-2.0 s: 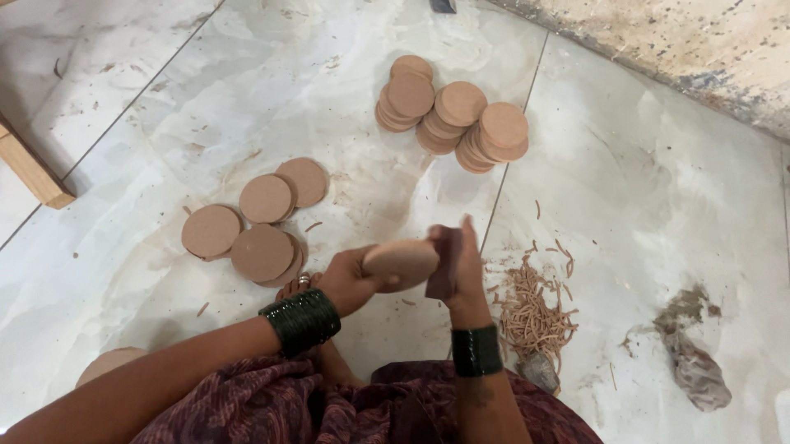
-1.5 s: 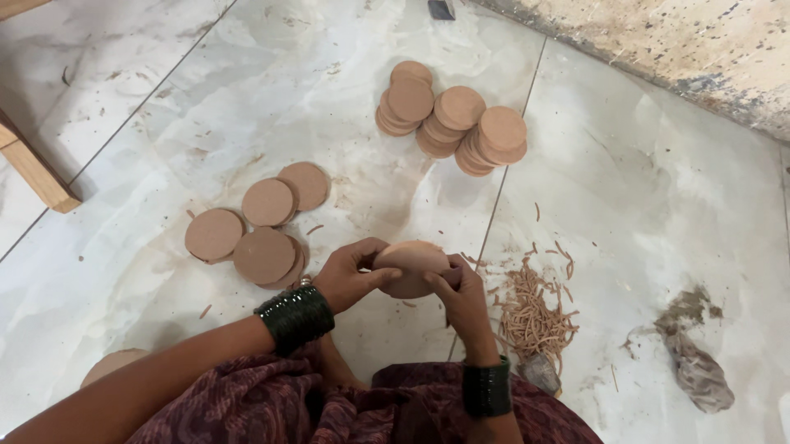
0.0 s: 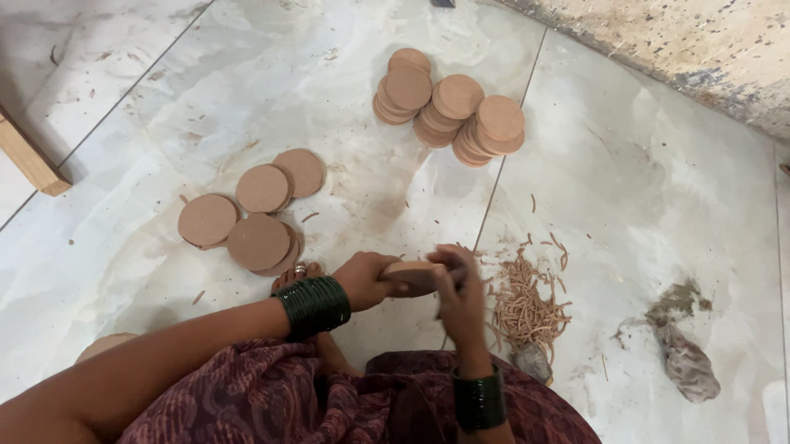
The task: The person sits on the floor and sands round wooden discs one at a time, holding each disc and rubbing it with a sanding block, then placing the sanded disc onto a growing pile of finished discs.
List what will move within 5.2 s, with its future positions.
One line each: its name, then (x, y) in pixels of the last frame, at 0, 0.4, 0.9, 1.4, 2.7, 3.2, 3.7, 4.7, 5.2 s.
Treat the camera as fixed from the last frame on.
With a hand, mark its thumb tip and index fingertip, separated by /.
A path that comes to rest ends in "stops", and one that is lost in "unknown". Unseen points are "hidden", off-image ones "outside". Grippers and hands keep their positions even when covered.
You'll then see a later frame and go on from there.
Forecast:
round wooden disc: (411, 277) (408, 285) (399, 277) (402, 267) (396, 277) (404, 284) (400, 264) (397, 283) (406, 279)
dark maroon sanding block: (452, 276) (437, 265) (422, 277) (456, 282) (420, 262) (429, 286) (421, 293) (433, 295) (430, 289)
left hand: (403, 287)/(405, 274) (394, 287)/(408, 274) (390, 290)/(402, 273) (391, 276)/(394, 262) (393, 285)/(397, 266) (394, 298)/(406, 281) (395, 259)/(397, 239) (409, 283)/(400, 264) (417, 299)/(403, 282)
right hand: (432, 269)/(432, 258) (457, 225)/(428, 250) (434, 242)/(413, 258) (483, 245)/(454, 254) (441, 266)/(424, 226) (444, 244)/(418, 273) (457, 253)/(416, 247) (463, 246)/(429, 262) (450, 243)/(428, 275)

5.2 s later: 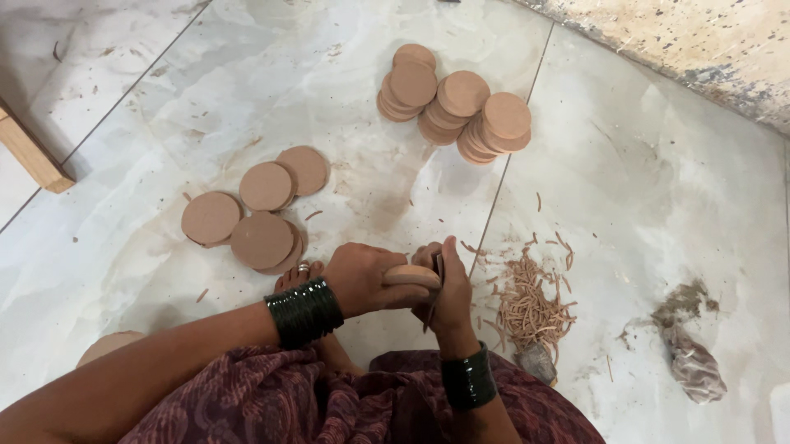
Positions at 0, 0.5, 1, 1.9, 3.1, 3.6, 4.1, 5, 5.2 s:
round wooden disc: (410, 279) (397, 264) (403, 277) (407, 277) (400, 292) (402, 261) (392, 274) (425, 253) (410, 245)
dark maroon sanding block: (434, 289) (439, 289) (426, 302) (407, 323) (412, 271) (430, 290) (418, 309) (408, 307) (402, 303)
left hand: (421, 299)/(407, 281) (405, 251)/(396, 240) (415, 270)/(410, 255) (413, 256)/(414, 250) (403, 299)/(399, 289) (403, 250)/(399, 245) (395, 246)/(408, 230) (425, 295)/(421, 226) (409, 261)/(413, 236)
right hand: (455, 242)/(432, 274) (476, 246)/(438, 254) (443, 238)/(410, 247) (453, 248)/(421, 237) (420, 228)/(402, 237) (454, 251)/(426, 242) (415, 276)/(420, 248) (446, 266)/(439, 252) (426, 259)/(403, 253)

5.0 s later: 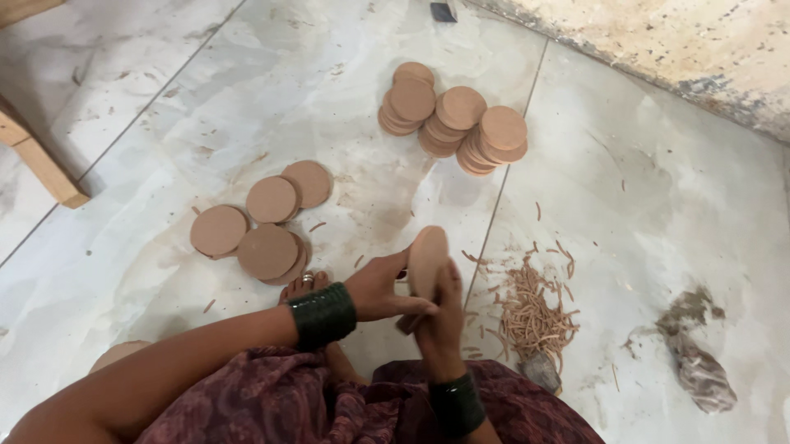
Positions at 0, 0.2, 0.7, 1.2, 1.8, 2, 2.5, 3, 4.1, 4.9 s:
round wooden disc: (427, 263) (412, 254) (400, 264) (397, 277) (398, 289) (394, 258) (365, 247) (331, 244) (325, 268) (300, 278)
dark maroon sanding block: (411, 317) (405, 313) (438, 293) (407, 274) (425, 285) (429, 288) (358, 314) hidden (449, 279) (487, 259)
left hand: (427, 303)/(422, 236) (411, 270)/(415, 246) (402, 272)/(398, 258) (399, 289)/(393, 279) (408, 296)/(398, 288) (398, 265)/(386, 253) (362, 238)/(362, 222) (314, 230)/(325, 223) (308, 251)/(321, 251) (285, 261)/(298, 258)
right hand: (448, 275)/(441, 261) (428, 268)/(405, 263) (466, 272)/(459, 257) (390, 274)/(400, 256) (425, 268)/(411, 267) (450, 254)/(420, 258) (354, 288)/(358, 265) (350, 272)/(367, 245) (445, 279)/(449, 271) (466, 252)/(478, 244)

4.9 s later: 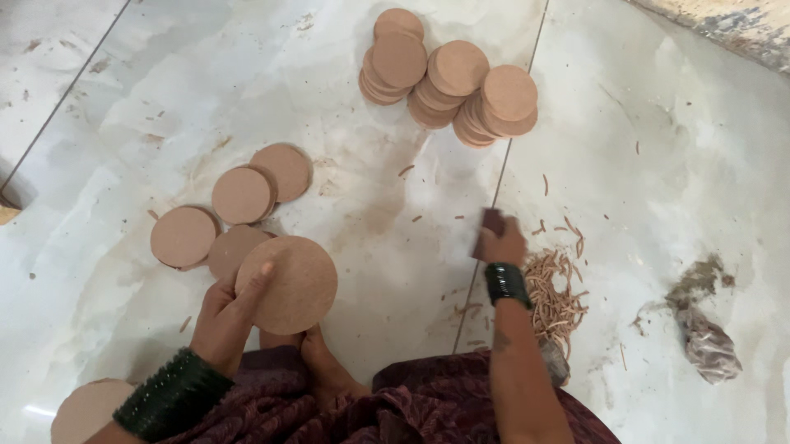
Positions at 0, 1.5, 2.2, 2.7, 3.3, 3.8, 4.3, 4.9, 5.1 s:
round wooden disc: (286, 285) (286, 287) (309, 271) (290, 272) (282, 272) (289, 276) (294, 281) (306, 278) (310, 277)
dark maroon sanding block: (488, 234) (530, 255) (463, 326) hidden hidden hidden (513, 275) (498, 317) (541, 308)
pile of wood shavings: (549, 294) (531, 305) (525, 287) (528, 285) (529, 272) (536, 261) (541, 255) (545, 265) (544, 261)
small grey plastic bundle: (554, 363) (554, 363) (541, 360) (534, 358) (530, 327) (529, 323) hidden hidden hidden
left hand: (267, 269)/(282, 260) (269, 270)/(280, 267) (297, 254)/(306, 253) (277, 256)/(285, 259) (270, 255)/(279, 255) (275, 261)/(286, 260) (279, 262)/(292, 261) (289, 264)/(301, 265) (299, 273)/(306, 268)
right hand: (465, 229)/(478, 218) (516, 256)/(528, 245) (472, 328)/(471, 308) (546, 378)/(539, 375) (534, 342)/(523, 333) (538, 325)/(529, 318) (499, 296)/(496, 287) (506, 311)/(508, 296) (537, 306)/(544, 297)

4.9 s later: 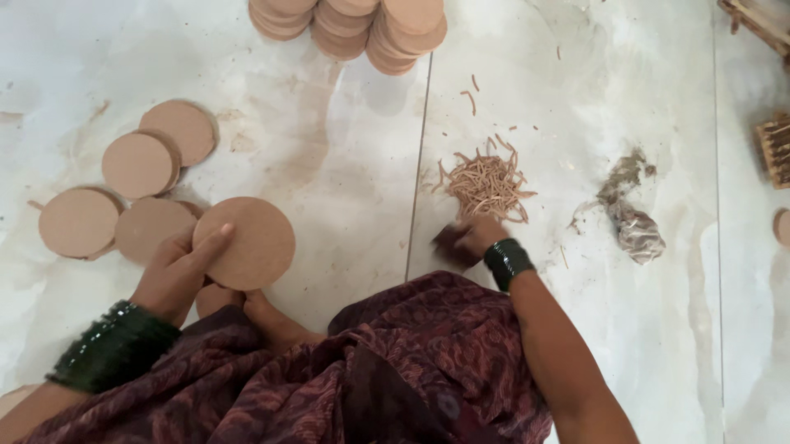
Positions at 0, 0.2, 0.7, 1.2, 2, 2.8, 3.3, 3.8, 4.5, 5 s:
round wooden disc: (244, 243) (250, 242) (309, 223) (322, 224) (328, 219) (330, 227) (308, 219) (341, 226) (325, 200) (329, 199)
dark maroon sanding block: (453, 245) (492, 229) (456, 210) (335, 258) (388, 211) (366, 233) (351, 234) (357, 220) (362, 231) (359, 238)
left hand: (219, 231)/(236, 231) (235, 239)/(244, 233) (295, 239)/(298, 216) (320, 232)/(315, 207) (330, 229)/(333, 203) (325, 227)/(327, 205) (281, 192)/(299, 180) (323, 234)/(323, 183) (293, 203)/(297, 158) (315, 214)/(304, 162)
right hand: (459, 239)/(459, 223) (487, 228)/(493, 218) (462, 182)/(455, 173) (354, 216)/(331, 208) (406, 181)/(378, 181) (371, 219)/(350, 202) (334, 228)/(334, 201) (346, 220)/(330, 230) (351, 217)/(339, 218) (356, 217)/(337, 214)

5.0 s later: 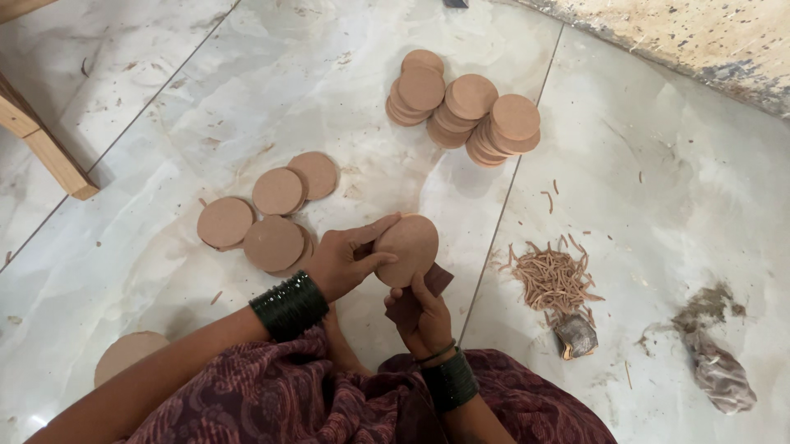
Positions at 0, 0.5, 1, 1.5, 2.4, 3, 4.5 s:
round wooden disc: (405, 250) (410, 252) (410, 289) (390, 266) (380, 267) (386, 256) (392, 271)
dark maroon sanding block: (420, 294) (419, 292) (415, 279) (410, 262) (384, 233) (428, 271) (418, 272)
left hand: (392, 258)/(395, 214) (400, 260)/(404, 223) (401, 300)/(408, 271) (390, 271)/(401, 258) (380, 273)/(387, 261) (388, 255)/(398, 234) (388, 283)/(394, 270)
right hand: (422, 274)/(406, 267) (421, 274)/(402, 272) (412, 283)/(380, 289) (388, 265)/(413, 238) (385, 222)/(372, 232) (449, 244)/(418, 245) (411, 260)/(411, 251)

